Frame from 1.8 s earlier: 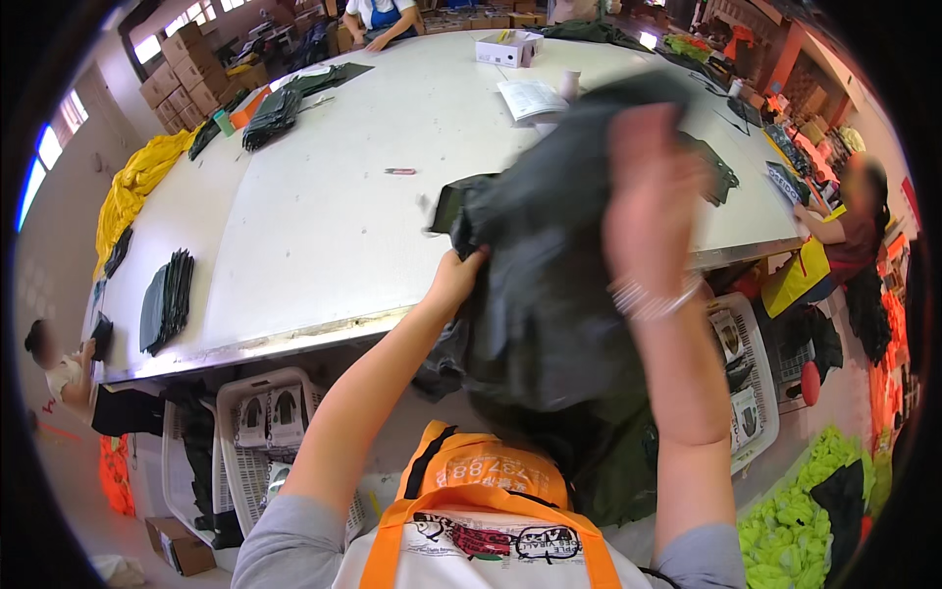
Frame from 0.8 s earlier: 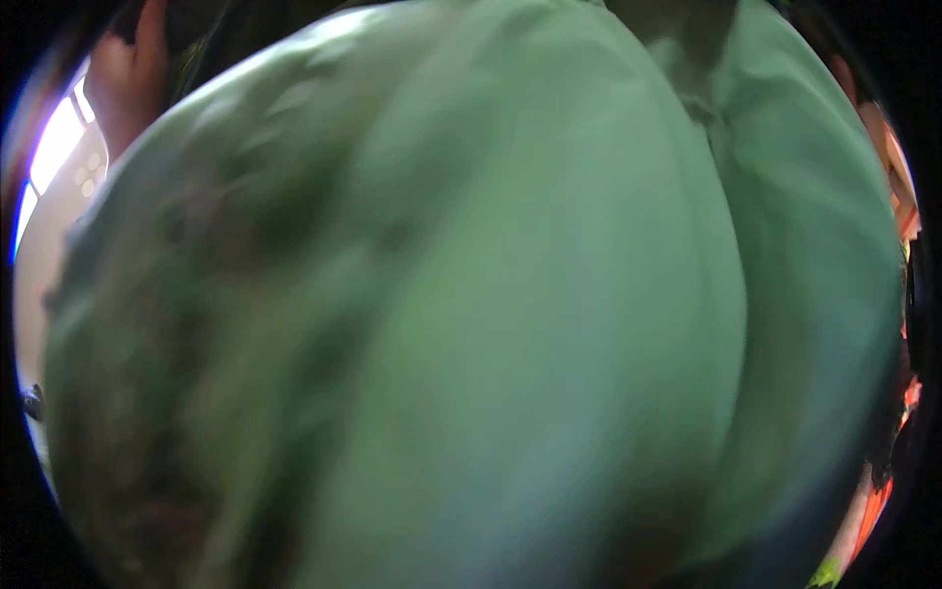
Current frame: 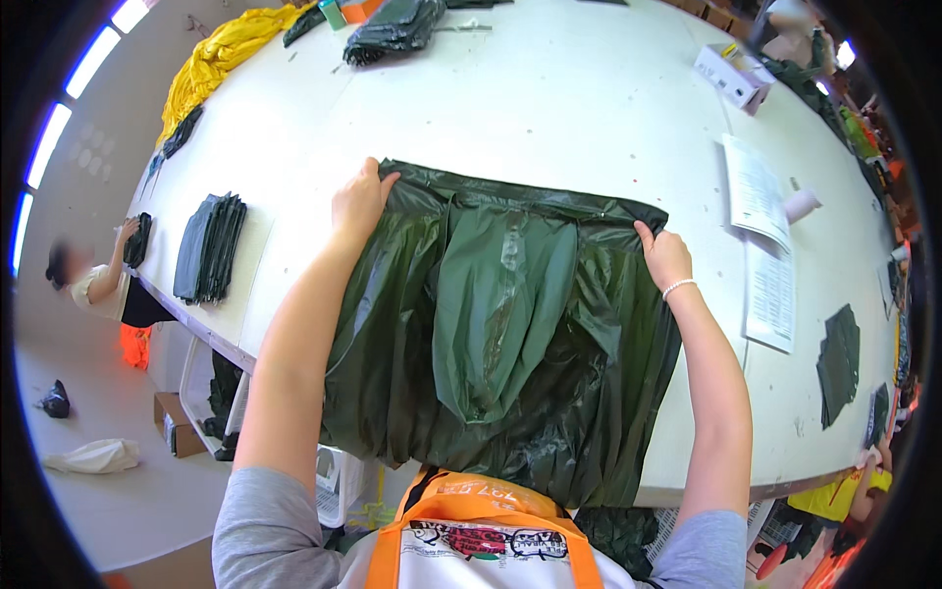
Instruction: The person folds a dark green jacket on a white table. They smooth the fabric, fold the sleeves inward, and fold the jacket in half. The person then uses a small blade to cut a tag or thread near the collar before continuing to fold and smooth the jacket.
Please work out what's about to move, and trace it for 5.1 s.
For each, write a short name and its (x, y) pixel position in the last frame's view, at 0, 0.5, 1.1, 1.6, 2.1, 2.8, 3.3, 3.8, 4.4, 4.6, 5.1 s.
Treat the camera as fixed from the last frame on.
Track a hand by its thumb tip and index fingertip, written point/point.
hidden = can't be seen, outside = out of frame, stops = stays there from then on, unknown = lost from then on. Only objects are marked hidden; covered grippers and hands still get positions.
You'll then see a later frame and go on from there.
dark green hooded jacket: (500, 331) (489, 327) (476, 343) (470, 346) (458, 346) (464, 344) (460, 343) (462, 345) (461, 353) (457, 352) (474, 346)
pink thread snips: hidden (562, 220) (703, 341) stops
left hand: (395, 174)/(371, 176) (400, 208)/(379, 204) (476, 385)/(473, 368) (477, 369)/(485, 357) (519, 379)/(520, 363) (436, 328)/(432, 305) (425, 311)/(412, 296) (421, 322)/(421, 300) (381, 274)/(377, 276) (493, 362)/(487, 347) (483, 378)/(482, 372)
right hand: (635, 222)/(654, 253) (570, 236)/(570, 232) (646, 324)/(645, 323) (569, 323)/(585, 307) (473, 358)/(478, 365) (543, 362)/(543, 346) (528, 338)/(534, 321) (643, 307)/(633, 305) (588, 316)/(588, 302) (577, 308)/(584, 295) (635, 279)/(641, 280)

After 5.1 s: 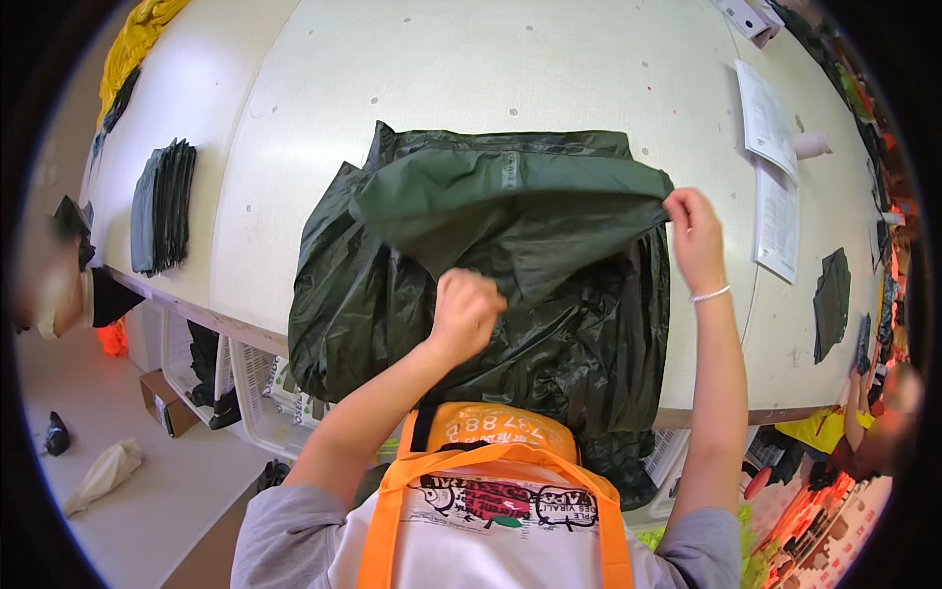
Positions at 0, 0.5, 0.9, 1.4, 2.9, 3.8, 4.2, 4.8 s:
left hand: (499, 308)/(499, 302) (409, 225)/(383, 191) (372, 236)/(366, 232) (382, 219)/(358, 223) (513, 244)/(526, 216) (531, 243)/(527, 206) (527, 241)/(522, 213) (497, 273)/(497, 264)
right hand: (669, 201)/(674, 202) (476, 318)/(468, 279) (495, 349)/(487, 313) (645, 204)/(666, 205) (548, 172)/(535, 159) (554, 352)/(533, 302) (528, 287)/(538, 291) (518, 276)/(525, 260)

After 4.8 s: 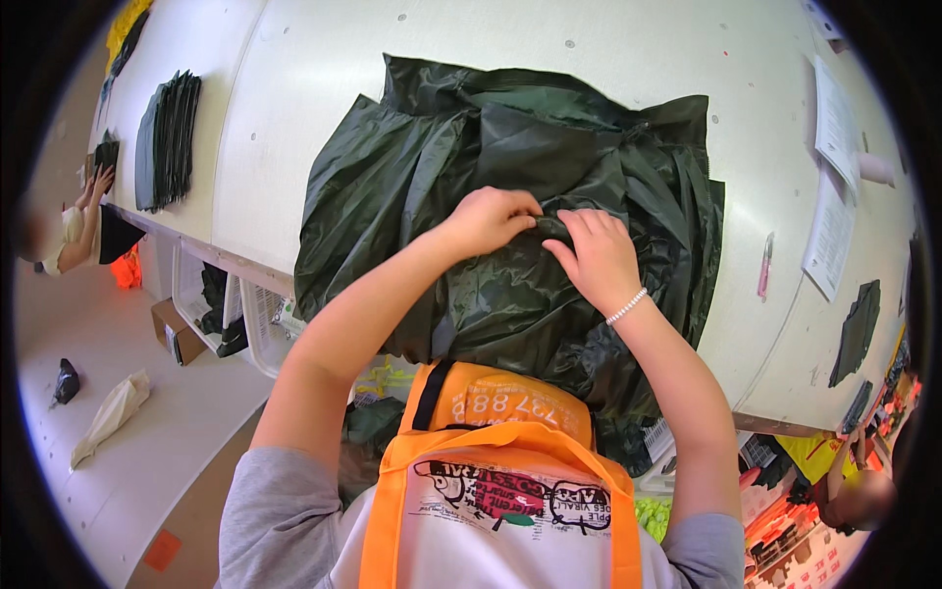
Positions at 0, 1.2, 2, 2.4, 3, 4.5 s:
left hand: (530, 225)/(531, 214) (536, 182)/(527, 177) (527, 173)/(534, 150) (541, 121)/(528, 113) (491, 81)/(494, 70) (488, 102)/(493, 97)
right hand: (555, 234)/(566, 217) (564, 188)/(569, 177) (565, 145)/(574, 142) (567, 124)/(580, 123) (562, 136)/(575, 133) (568, 105)/(564, 100)

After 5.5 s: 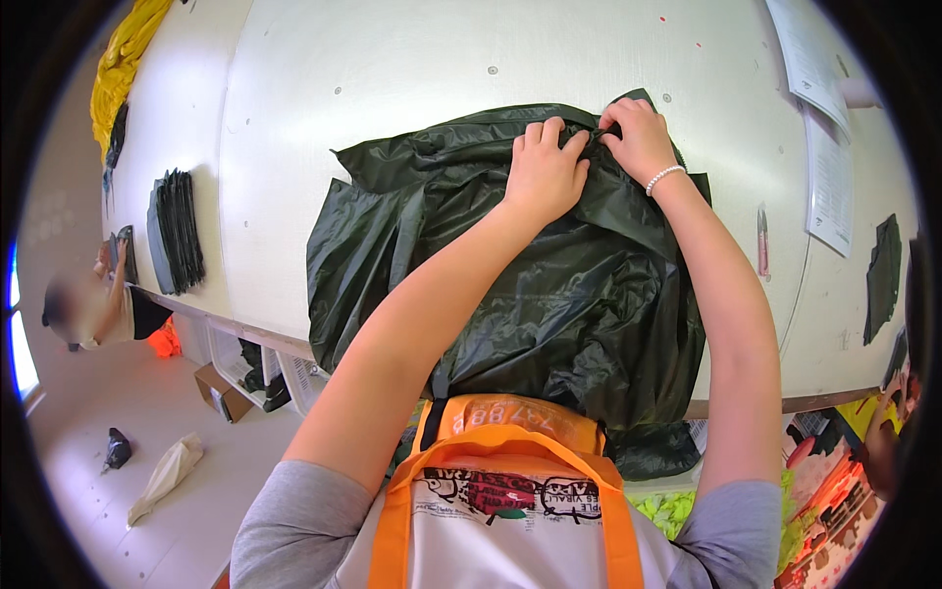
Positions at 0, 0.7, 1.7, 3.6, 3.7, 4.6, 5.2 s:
pink thread snips: (762, 241) (762, 241) (762, 241) (762, 241) (759, 238) (559, 129) (539, 164)
left hand: (587, 165)/(581, 137) (581, 117)/(577, 132) (456, 134)/(452, 142) (360, 172)/(335, 171) (351, 188)/(321, 189) (519, 157)/(522, 155) (508, 158)/(511, 150)
right hand: (607, 137)/(605, 130) (599, 133)/(602, 128) (614, 137)/(620, 138) (688, 157)/(700, 150) (714, 172)/(729, 163) (563, 133)/(577, 125) (544, 172)/(556, 160)

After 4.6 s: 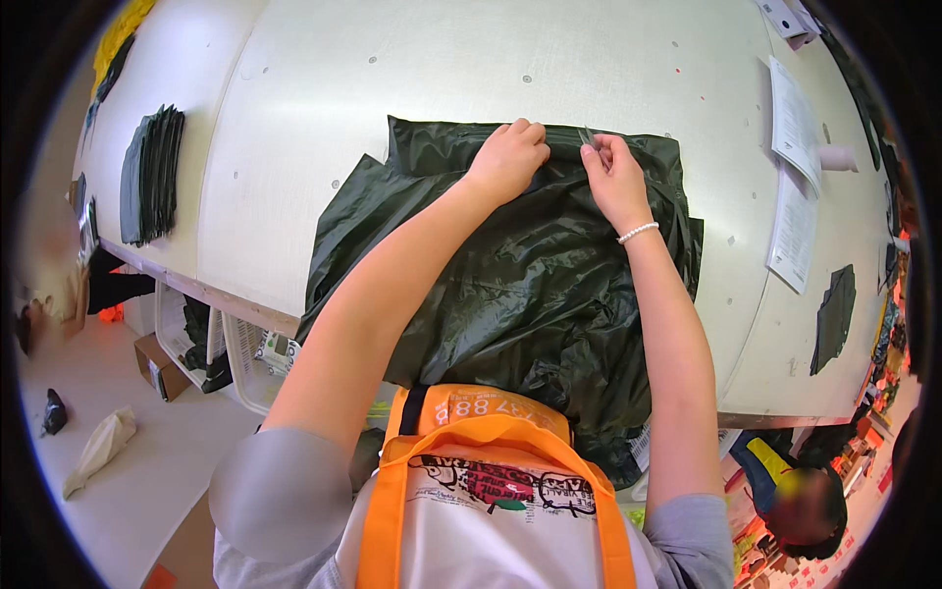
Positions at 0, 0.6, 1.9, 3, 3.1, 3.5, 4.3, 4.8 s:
dark green hooded jacket: (508, 265) (510, 259) (484, 245) (440, 319) (440, 323) (431, 339) (432, 357) (431, 362)
pink thread snips: (590, 144) (564, 170) (502, 126) (321, 251) (321, 255) (344, 286) (317, 331) (318, 325)
left hand: (538, 162)/(540, 161) (531, 160)/(535, 153) (525, 312)/(513, 301) (382, 220)/(383, 204) (384, 221)/(386, 209) (376, 231)/(377, 226) (388, 258)/(368, 250) (388, 260)/(364, 256)
right hand: (585, 149)/(595, 146) (558, 179)/(570, 172) (481, 140)/(499, 115) (377, 210)/(372, 192) (380, 210)/(384, 195) (403, 245)/(416, 220) (391, 270)/(404, 244) (400, 267)/(410, 245)

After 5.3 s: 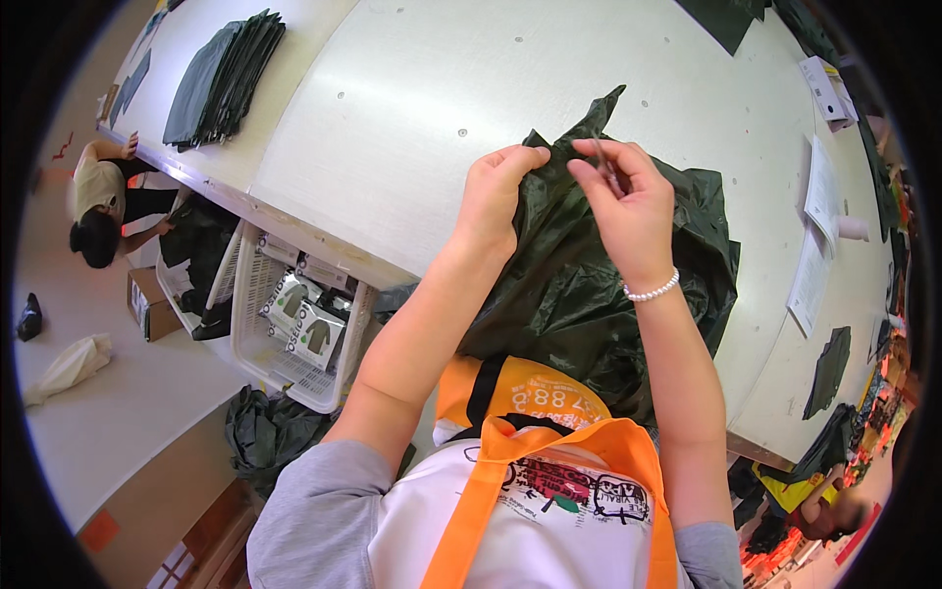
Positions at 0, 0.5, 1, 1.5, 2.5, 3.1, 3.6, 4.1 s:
dark green hooded jacket: (574, 272) (618, 252) (624, 255) (653, 249) (652, 245) (659, 257) (696, 266) (681, 271)
pink thread snips: (606, 168) (770, 194) (768, 193) (717, 164) (707, 164) (783, 246) (827, 263) (792, 340)
left hand: (540, 151)/(548, 159) (500, 127)/(503, 125) (530, 137)/(535, 141) (579, 151)/(582, 151) (579, 152)/(583, 151) (644, 161)/(638, 120) (736, 205)/(748, 201) (702, 234)/(684, 227)
right hand: (578, 166)/(584, 154) (663, 185)/(668, 186) (652, 203)/(658, 192) (600, 172)/(609, 161) (603, 172)/(608, 165) (732, 241)/(737, 239) (749, 250)/(756, 239) (778, 342)/(783, 344)

